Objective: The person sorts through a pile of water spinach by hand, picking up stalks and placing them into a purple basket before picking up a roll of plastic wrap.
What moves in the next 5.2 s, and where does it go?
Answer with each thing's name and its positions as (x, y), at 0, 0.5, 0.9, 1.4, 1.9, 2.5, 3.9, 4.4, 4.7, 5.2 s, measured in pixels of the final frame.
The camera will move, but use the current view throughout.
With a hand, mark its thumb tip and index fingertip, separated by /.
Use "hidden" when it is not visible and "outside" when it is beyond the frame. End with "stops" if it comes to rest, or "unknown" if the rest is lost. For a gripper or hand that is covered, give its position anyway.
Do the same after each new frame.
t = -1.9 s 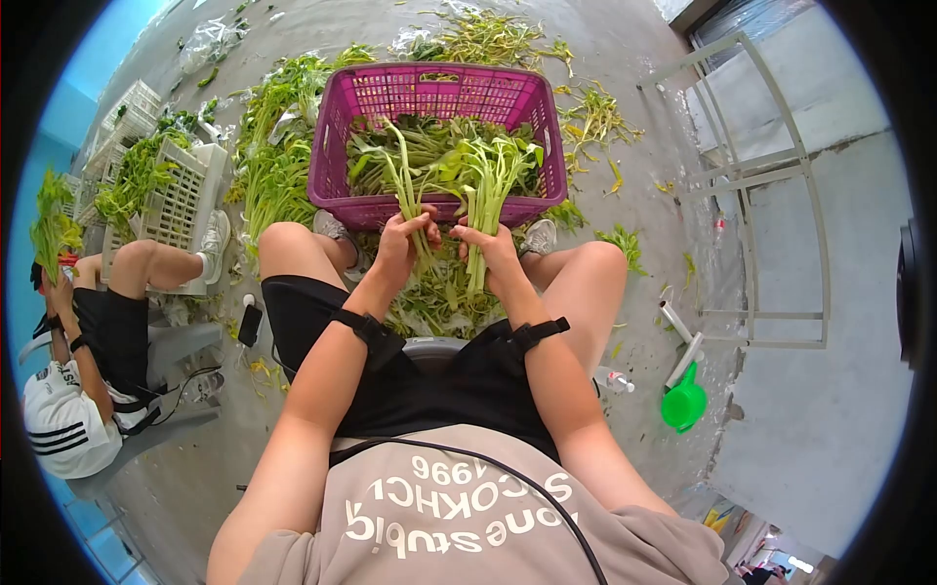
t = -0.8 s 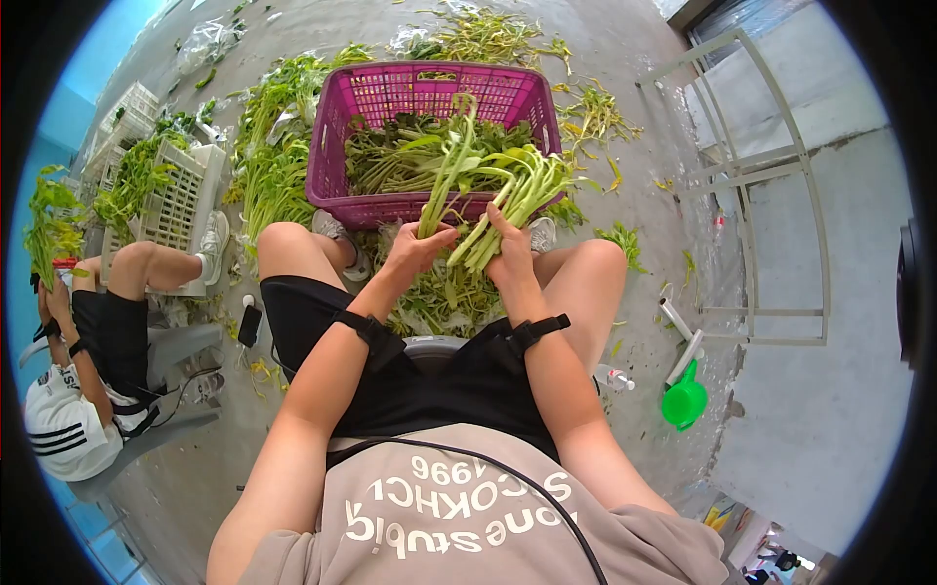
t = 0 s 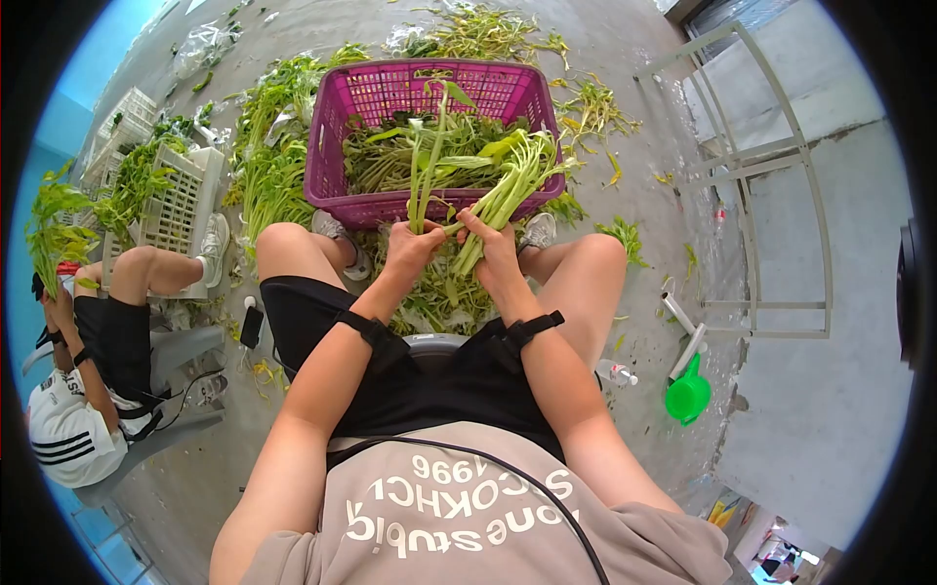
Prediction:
water spinach bunch: (425, 173) (401, 187) (394, 169) (376, 179) (377, 174) (407, 175) (425, 176) (389, 207) (405, 172) (402, 176)
water spinach bunch: (507, 195) (536, 179) (452, 182) (428, 197) (470, 182) (482, 184) (512, 179) (529, 162) (492, 173) (470, 176)
left hand: (443, 229)/(443, 232) (423, 221)/(431, 224) (416, 198)/(424, 210) (402, 192)/(408, 203) (396, 202)/(402, 188) (431, 207)/(433, 210) (444, 227)/(442, 225) (419, 218)/(421, 220) (429, 208)/(427, 217) (424, 210)/(429, 210)
right hand: (464, 213)/(469, 209) (495, 203)/(496, 199) (437, 242)/(438, 236) (429, 263)/(429, 255) (447, 231)/(447, 226) (456, 216)/(453, 217) (472, 206)/(477, 203) (468, 210)/(475, 200) (465, 213)/(461, 206) (449, 221)/(441, 226)

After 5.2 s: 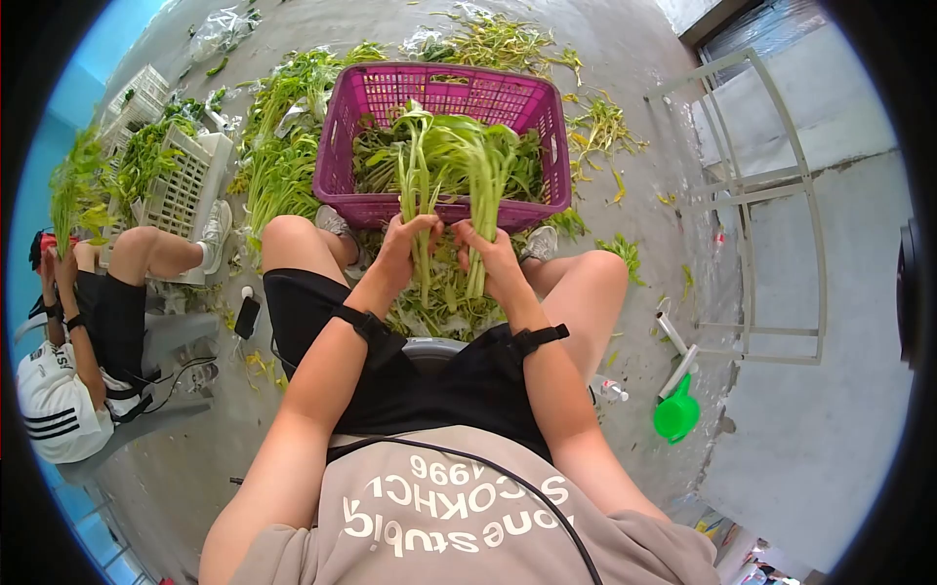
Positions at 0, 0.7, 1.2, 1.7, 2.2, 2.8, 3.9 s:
water spinach bunch: (416, 178) (414, 176) (455, 174) (456, 175) (447, 168) (437, 175) (422, 185)
water spinach bunch: (483, 184) (487, 193) (506, 193) (507, 198) (511, 196) (529, 205) (520, 205)
left hand: (434, 214)/(439, 215) (443, 214)/(443, 219) (476, 256)/(460, 247) (465, 243)/(459, 240) (461, 233)/(460, 227) (451, 229)/(453, 225) (447, 231)/(449, 228)
right hand: (459, 227)/(450, 231) (467, 219)/(460, 231) (477, 210)/(469, 224) (473, 216)/(478, 212) (476, 221)/(478, 222) (489, 213)/(489, 212) (478, 218)/(479, 215)

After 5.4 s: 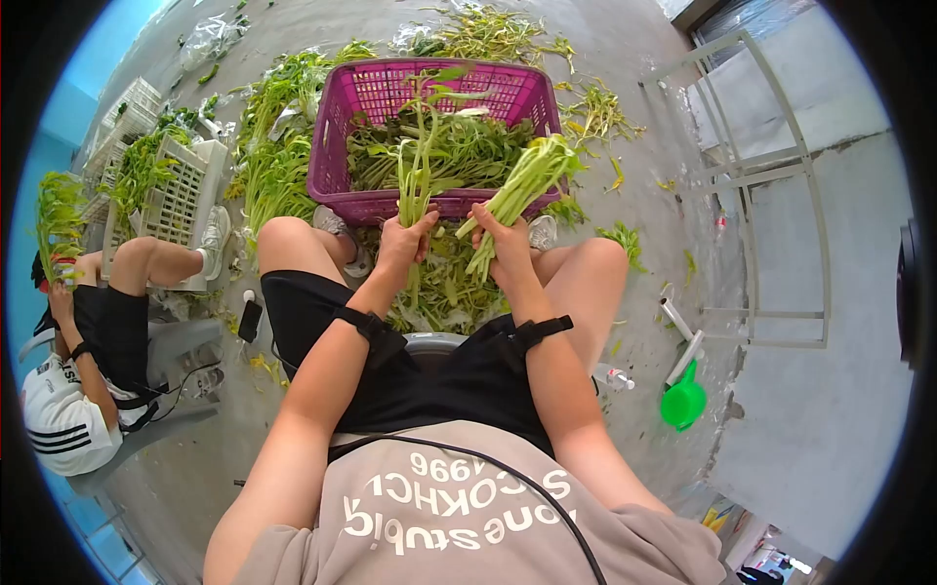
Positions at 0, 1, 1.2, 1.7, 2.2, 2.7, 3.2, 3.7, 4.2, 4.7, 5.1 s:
water spinach bunch: (416, 175) (392, 179) (392, 178) (392, 178) (404, 184) (404, 181) (403, 180) (408, 179) (410, 178) (423, 179) (431, 178)
water spinach bunch: (518, 190) (481, 189) (477, 189) (475, 191) (481, 191) (479, 188) (471, 184) (441, 183) (463, 185) (505, 192) (506, 190)
left hand: (433, 213)/(432, 222) (417, 198)/(428, 199) (413, 198)/(428, 198) (418, 201)/(430, 205) (434, 209)/(428, 214) (443, 224)/(431, 211) (440, 213)/(435, 210) (447, 216)/(439, 207) (435, 214)/(434, 212) (444, 223)/(442, 218) (448, 226)/(448, 222)
right hand: (478, 205)/(478, 210) (452, 222)/(453, 229) (451, 224)/(451, 232) (449, 225)/(451, 234) (458, 213)/(451, 223) (458, 212)/(450, 224) (446, 224)/(447, 229) (433, 241)/(447, 227) (442, 222)/(443, 230) (476, 208)/(477, 213) (470, 213)/(475, 212)

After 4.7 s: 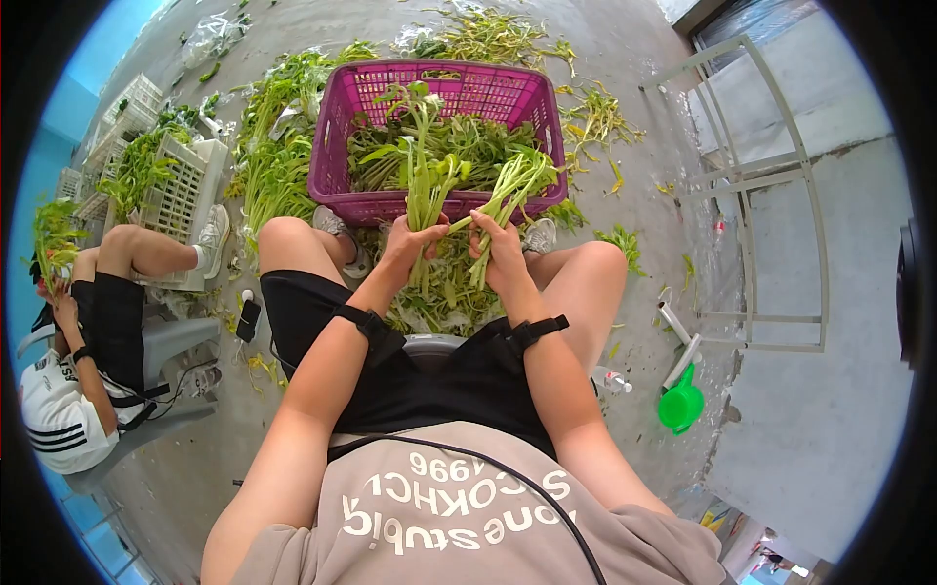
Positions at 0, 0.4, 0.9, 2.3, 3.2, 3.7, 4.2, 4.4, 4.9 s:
water spinach bunch: (425, 181) (432, 181) (428, 179) (417, 197) (420, 197) (436, 195) (421, 195) (403, 202) (406, 184)
water spinach bunch: (507, 196) (507, 194) (501, 192) (496, 179) (503, 179) (507, 192) (504, 183) (516, 183) (481, 188)
left hand: (445, 226)/(443, 221) (449, 228)/(449, 225) (448, 232)/(447, 229) (440, 228)/(442, 228) (441, 231)/(439, 237) (450, 233)/(451, 236) (444, 232)/(443, 236) (432, 230)/(431, 236) (441, 214)/(431, 222)
right hand: (477, 211)/(478, 216) (472, 216)/(476, 215) (463, 220)/(468, 218) (451, 227)/(456, 221) (460, 225)/(465, 221) (465, 220)/(471, 218) (454, 226)/(459, 221) (466, 217)/(471, 214) (449, 236)/(455, 233)

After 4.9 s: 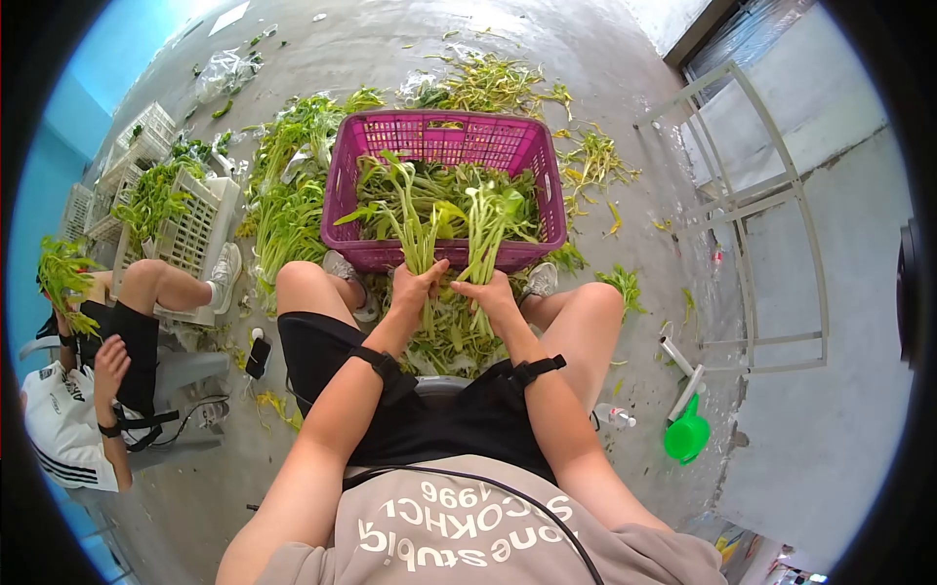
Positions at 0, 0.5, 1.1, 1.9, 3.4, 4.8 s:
water spinach bunch: (485, 237) (466, 250) (491, 250) (487, 250) (519, 256) (531, 246)
left hand: (448, 262)/(438, 270) (452, 270)/(447, 267) (420, 250)/(420, 245) (436, 262)/(437, 255) (451, 274)/(449, 268) (441, 277)/(438, 274)
right hand: (455, 283)/(461, 280) (442, 295)/(444, 289) (468, 270)/(467, 275) (466, 271)/(463, 272) (496, 253)/(496, 254) (494, 253)/(496, 251)

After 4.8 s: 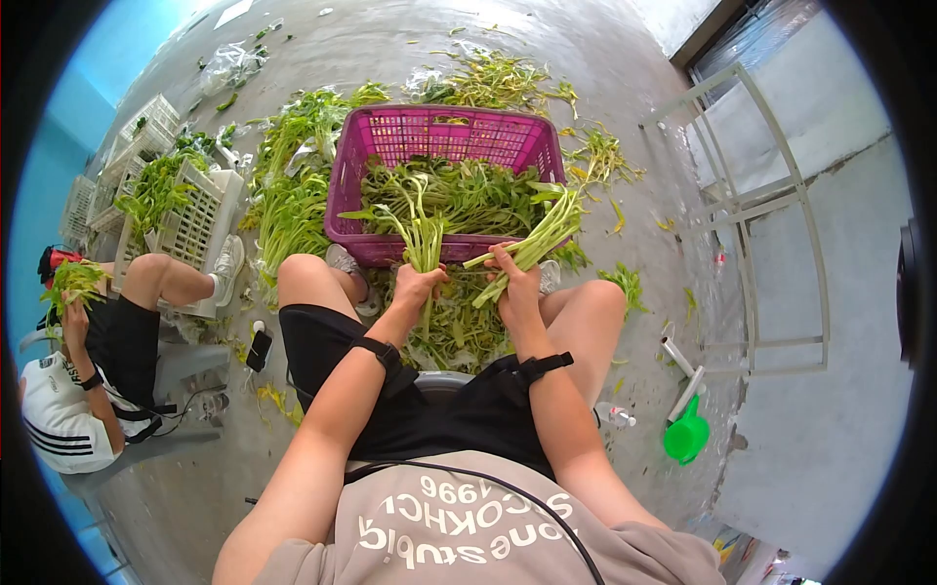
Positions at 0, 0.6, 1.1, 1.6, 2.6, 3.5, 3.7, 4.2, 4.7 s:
water spinach bunch: (422, 238) (434, 230) (408, 226) (374, 218) (417, 225) (430, 229) (444, 230) (419, 224) (430, 229)
water spinach bunch: (536, 243) (471, 242) (467, 241) (505, 249) (495, 248) (512, 243) (506, 240) (495, 243) (506, 243)
left hand: (445, 272)/(442, 269) (460, 266)/(455, 261) (425, 244)/(429, 250) (378, 226)/(390, 210) (452, 266)/(440, 252) (459, 267)/(451, 267) (466, 274)/(463, 269) (454, 262)/(447, 256) (460, 268)/(455, 265)
right hand: (499, 249)/(501, 247) (445, 287)/(448, 285) (453, 281)/(453, 284) (481, 259)/(479, 266) (472, 260)/(471, 265) (479, 257)/(479, 259) (474, 263)/(473, 263) (473, 263)/(472, 264) (478, 257)/(479, 257)

